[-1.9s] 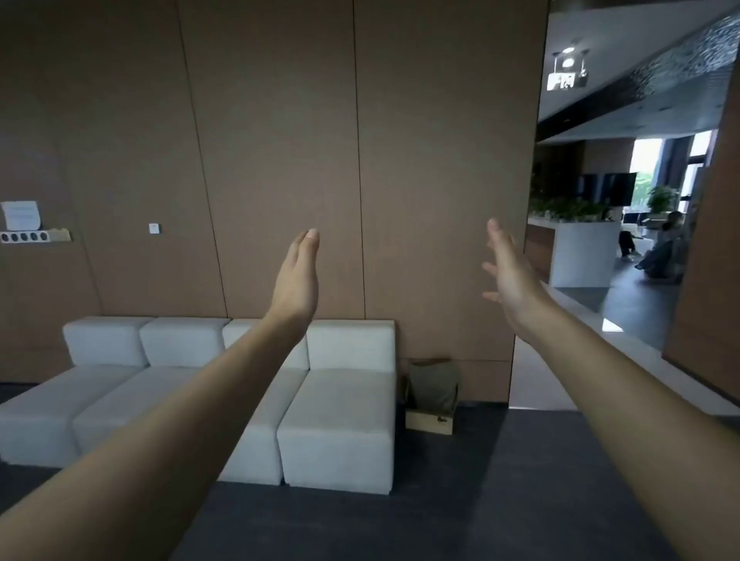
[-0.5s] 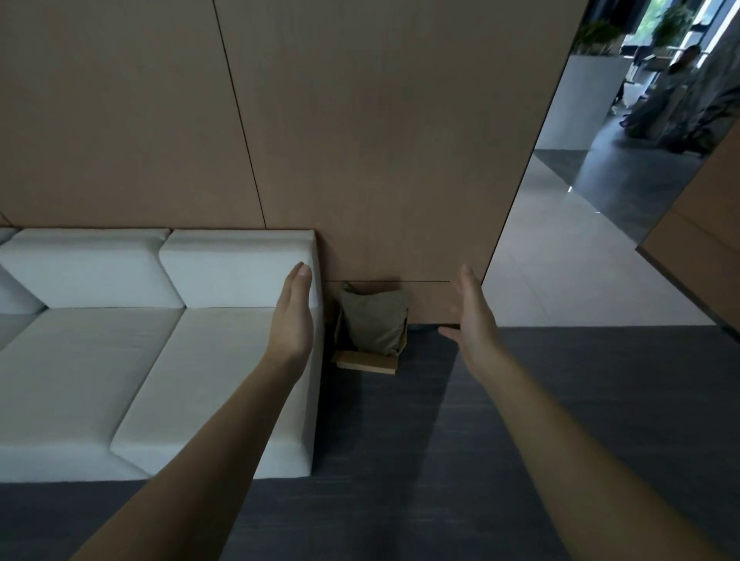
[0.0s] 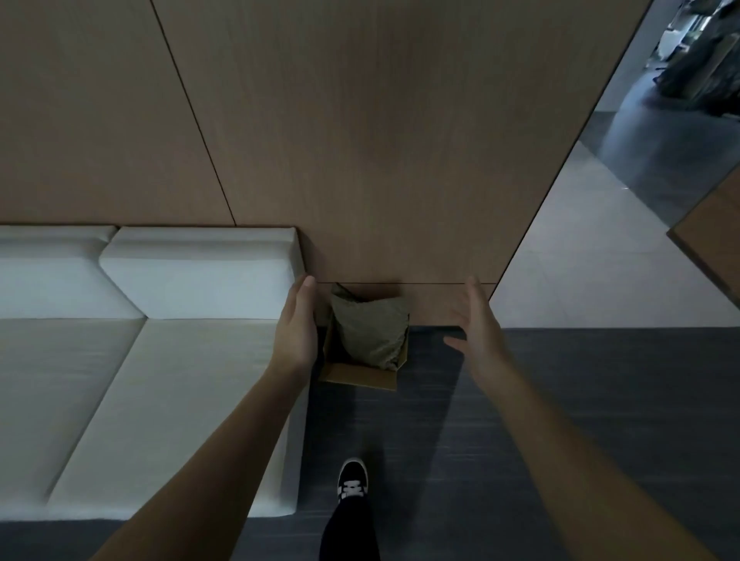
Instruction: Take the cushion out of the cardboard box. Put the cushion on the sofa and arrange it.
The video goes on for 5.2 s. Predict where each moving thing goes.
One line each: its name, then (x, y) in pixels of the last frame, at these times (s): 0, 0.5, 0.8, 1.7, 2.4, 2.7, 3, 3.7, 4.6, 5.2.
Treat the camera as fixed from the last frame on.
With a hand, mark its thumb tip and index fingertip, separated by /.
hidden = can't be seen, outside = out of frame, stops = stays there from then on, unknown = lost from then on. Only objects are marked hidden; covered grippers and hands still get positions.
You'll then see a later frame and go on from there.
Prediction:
green knitted cushion: (371, 330) (371, 330) (371, 330) (372, 326) (372, 296) (370, 284) (364, 282) (317, 346) (115, 370) (147, 346)
left hand: (310, 280)/(308, 270) (338, 236)/(332, 244) (349, 261)/(347, 262) (353, 304)/(356, 303) (355, 273)/(352, 274) (351, 253)/(349, 255) (341, 247)/(339, 247) (273, 297)/(271, 297) (62, 328)/(64, 327) (104, 314)/(105, 315)
right hand: (470, 274)/(464, 276) (419, 248)/(419, 256) (414, 257)/(415, 265) (388, 312)/(389, 311) (395, 278)/(396, 279) (398, 262)/(400, 264) (395, 255)/(398, 259) (353, 299)/(351, 305) (153, 330)/(154, 332) (178, 318)/(180, 319)

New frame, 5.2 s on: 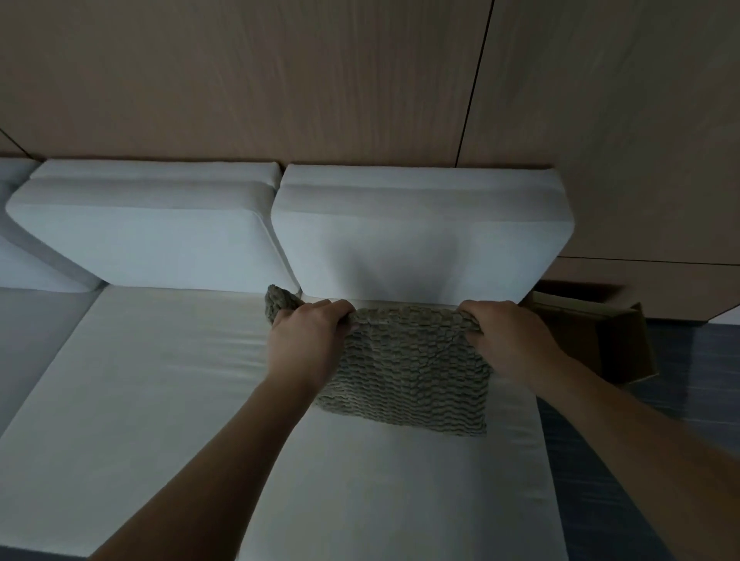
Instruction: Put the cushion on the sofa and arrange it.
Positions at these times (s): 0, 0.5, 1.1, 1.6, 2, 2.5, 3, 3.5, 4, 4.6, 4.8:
green knitted cushion: (399, 369) (401, 340) (401, 337) (399, 330) (397, 311) (400, 295) (399, 293) (399, 293) (401, 286) stops
left hand: (352, 319)/(349, 318) (368, 265)/(369, 267) (350, 305)/(327, 277) (339, 268)/(342, 270) (329, 248)/(328, 242) (327, 221)/(324, 225) (322, 216)/(320, 212) (322, 230)/(302, 200) (380, 301)/(373, 263) (378, 248)/(353, 198) (379, 247)/(353, 196)
right hand: (466, 328)/(460, 328) (469, 283)/(463, 277) (472, 302)/(494, 301) (473, 270)/(473, 270) (467, 248)/(483, 241) (484, 231)/(497, 229) (496, 227)/(502, 224) (498, 227)/(506, 224) (381, 295)/(389, 262) (453, 240)/(468, 206) (458, 238)/(481, 201)

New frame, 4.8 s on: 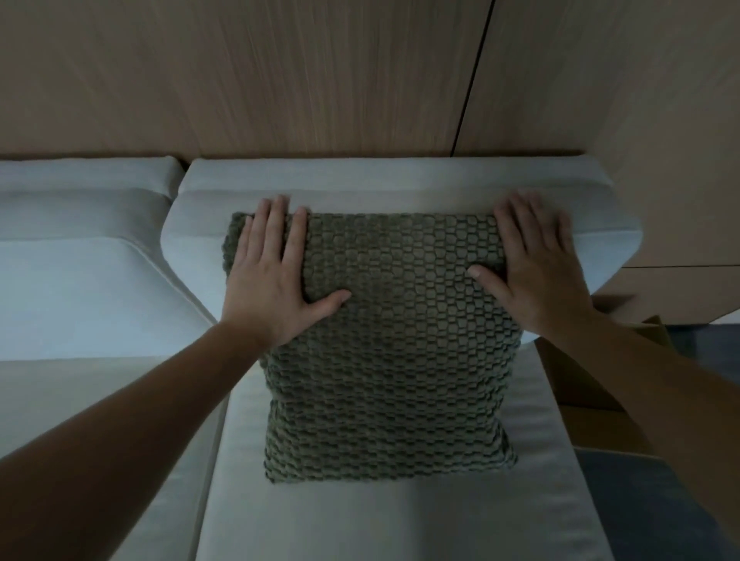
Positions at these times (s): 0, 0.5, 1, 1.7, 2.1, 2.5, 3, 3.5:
left hand: (348, 290)/(298, 207) (366, 376)/(335, 318) (334, 344)/(303, 292) (320, 422)/(281, 380) (382, 336)/(369, 282) (356, 285)/(343, 226) (348, 276)/(340, 213) (356, 280)/(341, 211)
right hand: (472, 266)/(501, 206) (372, 387)/(394, 331) (473, 357)/(502, 310) (463, 426)/(487, 382) (400, 335)/(412, 281) (431, 286)/(449, 232) (451, 260)/(460, 210) (471, 251)/(491, 198)

